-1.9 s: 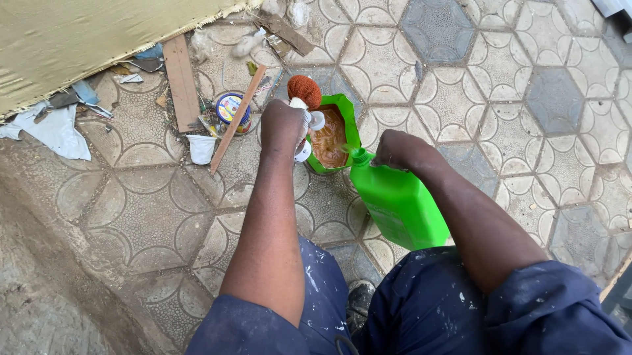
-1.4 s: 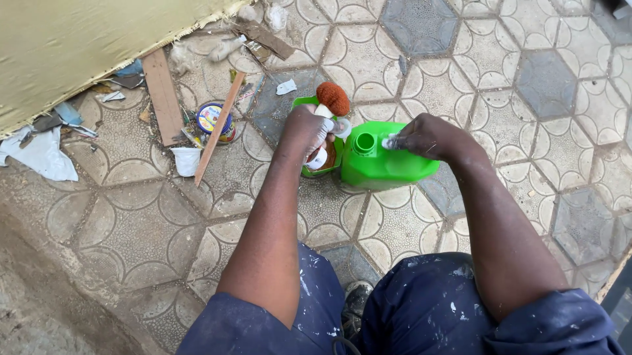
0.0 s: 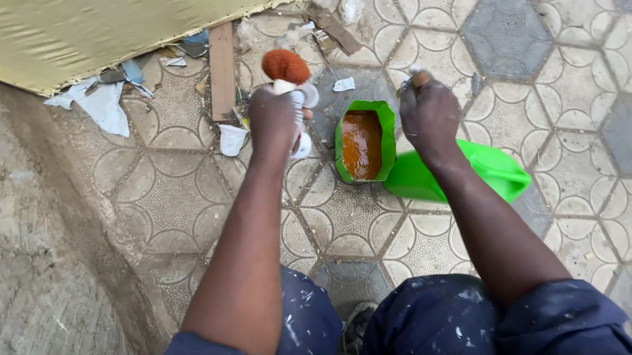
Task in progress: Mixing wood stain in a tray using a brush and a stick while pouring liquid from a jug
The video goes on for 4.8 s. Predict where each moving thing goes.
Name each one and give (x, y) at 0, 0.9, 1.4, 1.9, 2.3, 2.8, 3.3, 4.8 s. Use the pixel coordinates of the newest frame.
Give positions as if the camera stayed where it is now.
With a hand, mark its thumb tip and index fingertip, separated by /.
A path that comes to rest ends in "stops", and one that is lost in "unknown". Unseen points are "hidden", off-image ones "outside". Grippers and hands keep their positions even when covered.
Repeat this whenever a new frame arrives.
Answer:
wooden stirring stick: (420, 79) (380, 186) (356, 183) (361, 172) (368, 184) (351, 176) (370, 173) (357, 180)
white brush-like item with orange knitted head: (286, 89) (282, 99) (290, 101) (296, 102) (302, 103) (308, 103) (311, 102) (315, 103)
left hand: (303, 98)/(297, 97) (293, 115)/(292, 110) (302, 117)/(299, 112) (306, 118)/(304, 111) (308, 116)/(307, 113) (318, 122)/(313, 116) (320, 121)/(318, 114) (323, 113)/(318, 108)
right hand: (404, 87)/(403, 88) (385, 205)/(383, 195) (359, 194)/(356, 185) (360, 186)/(360, 177) (362, 195)/(362, 190) (356, 188)/(354, 182) (362, 184)/(361, 177) (354, 185)/(354, 175)

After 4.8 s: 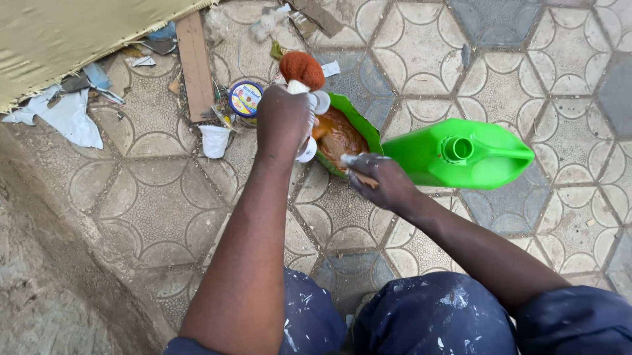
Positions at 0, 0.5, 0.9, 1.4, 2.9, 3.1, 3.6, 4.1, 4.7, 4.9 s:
wooden stirring stick: (354, 170) (365, 173) (362, 177) (362, 160) (358, 171) (365, 186) (352, 148) (368, 174) (367, 168) (354, 171)
white brush-like item with orange knitted head: (300, 92) (299, 88) (301, 88) (306, 91) (306, 86) (290, 80) (298, 81) (291, 76) (303, 79) (309, 79)
left hand: (309, 102)/(304, 96) (304, 101)/(297, 95) (312, 100)/(304, 95) (311, 102)/(305, 96) (304, 99)/(303, 91) (289, 96)/(291, 85) (291, 95)/(293, 85) (290, 92)/(295, 85) (303, 93)/(295, 82) (310, 90)/(303, 80)
right hand: (351, 175)/(350, 164) (358, 185)/(357, 178) (356, 183)/(353, 175) (361, 175)/(359, 165) (359, 179)/(352, 160) (362, 191)/(359, 181) (351, 165)/(346, 152) (361, 179)/(364, 178) (363, 181)/(363, 177) (350, 175)/(349, 171)

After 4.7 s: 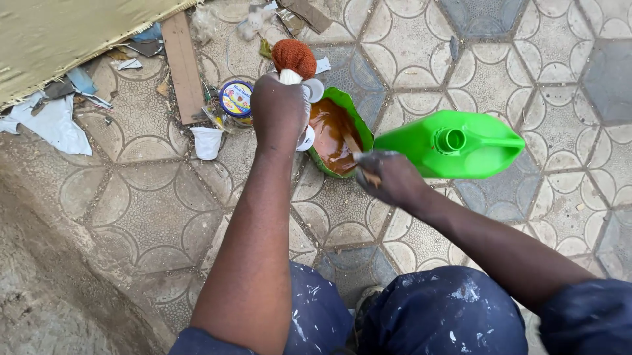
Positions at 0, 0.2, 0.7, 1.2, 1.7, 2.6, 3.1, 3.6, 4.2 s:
wooden stirring stick: (360, 166) (347, 169) (342, 126) (347, 124) (356, 138) (353, 121) (364, 177) (345, 161) (349, 178)
white brush-like item with orange knitted head: (293, 80) (299, 80) (284, 69) (283, 67) (285, 70) (293, 70) (290, 72) (304, 79) (295, 79)
left hand: (294, 93)/(285, 82) (301, 90)/(294, 81) (282, 84)/(287, 78) (281, 85)/(285, 77) (289, 82)/(278, 72) (295, 84)/(285, 74) (296, 85)/(283, 75) (310, 90)/(299, 84) (305, 91)/(295, 84)
right hand: (357, 178)/(357, 174) (344, 173)/(343, 169) (347, 126)/(344, 135) (344, 127)/(345, 136) (349, 131)/(351, 145) (354, 122)/(356, 137) (361, 185)/(359, 181) (343, 172)/(343, 164) (348, 183)/(347, 181)

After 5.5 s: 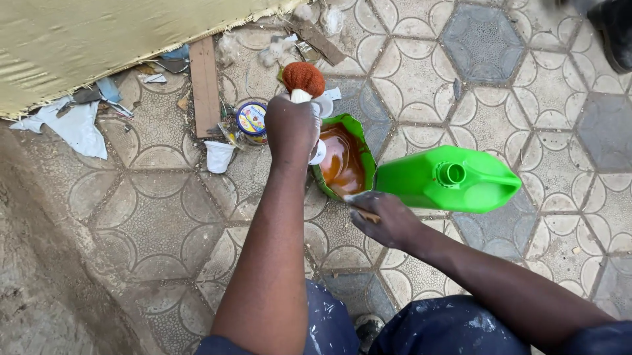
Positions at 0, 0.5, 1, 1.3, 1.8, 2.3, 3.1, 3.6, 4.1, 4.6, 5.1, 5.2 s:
wooden stirring stick: (355, 205) (360, 172) (348, 200) (355, 190) (406, 206) (347, 199) (346, 191) (371, 195) (351, 206) (356, 183) (375, 179) (355, 195)
white brush-like item with orange knitted head: (302, 99) (302, 103) (299, 144) (298, 239) (352, 281) (294, 236) (325, 232) (318, 227) (300, 213) (292, 214) (296, 218) (297, 217)
left hand: (310, 112)/(304, 105) (308, 112)/(299, 105) (314, 151)/(296, 149) (324, 236)/(315, 243) (375, 269)/(366, 276) (321, 228)/(316, 232) (349, 223)/(345, 228) (341, 224)/(337, 221) (323, 209)/(319, 206) (314, 209)/(311, 212) (320, 212)/(313, 216) (321, 212)/(314, 216)
right hand: (349, 209)/(351, 208) (356, 192)/(354, 188) (342, 206)/(341, 201) (352, 203)/(351, 196) (389, 225)/(390, 239) (342, 225)/(346, 218) (340, 227)/(348, 208) (356, 220)/(358, 216) (337, 229)/(336, 231) (350, 201)/(353, 198) (367, 207)/(359, 207) (352, 219)/(347, 217)

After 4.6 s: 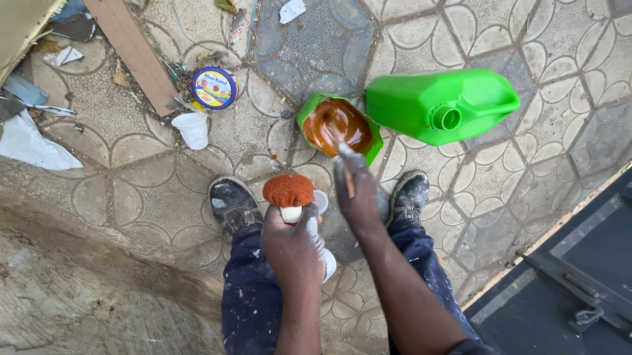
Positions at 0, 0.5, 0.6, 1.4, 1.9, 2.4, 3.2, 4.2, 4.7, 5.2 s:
green plastic jug: (441, 106) (441, 106) (441, 106) (441, 106) (441, 106) (441, 106) (434, 107) (428, 153) (429, 151) (430, 144)
wooden stirring stick: (345, 162) (363, 156) (347, 176) (341, 167) (368, 151) (366, 182) (357, 150) stops
white brush-like item with orange knitted head: (292, 214) (297, 214) (297, 213) (298, 214) (310, 214) (320, 217) (330, 210) (320, 200) (315, 201) (335, 205)
left hand: (311, 204)/(309, 205) (316, 203)/(312, 205) (318, 203)/(312, 206) (317, 205)/(316, 202) (331, 206)/(328, 207) (339, 210)/(337, 209) (353, 204)/(348, 206) (342, 191)/(337, 195) (333, 194)/(332, 195) (354, 187)/(354, 187)
right hand: (340, 163)/(343, 150) (358, 165)/(350, 160) (346, 178)/(341, 171) (352, 172)/(345, 168) (378, 166)/(375, 157) (377, 181)/(369, 179) (455, 134)/(464, 94) (415, 164)/(425, 159) (421, 158)/(435, 150) (450, 162)/(455, 143)

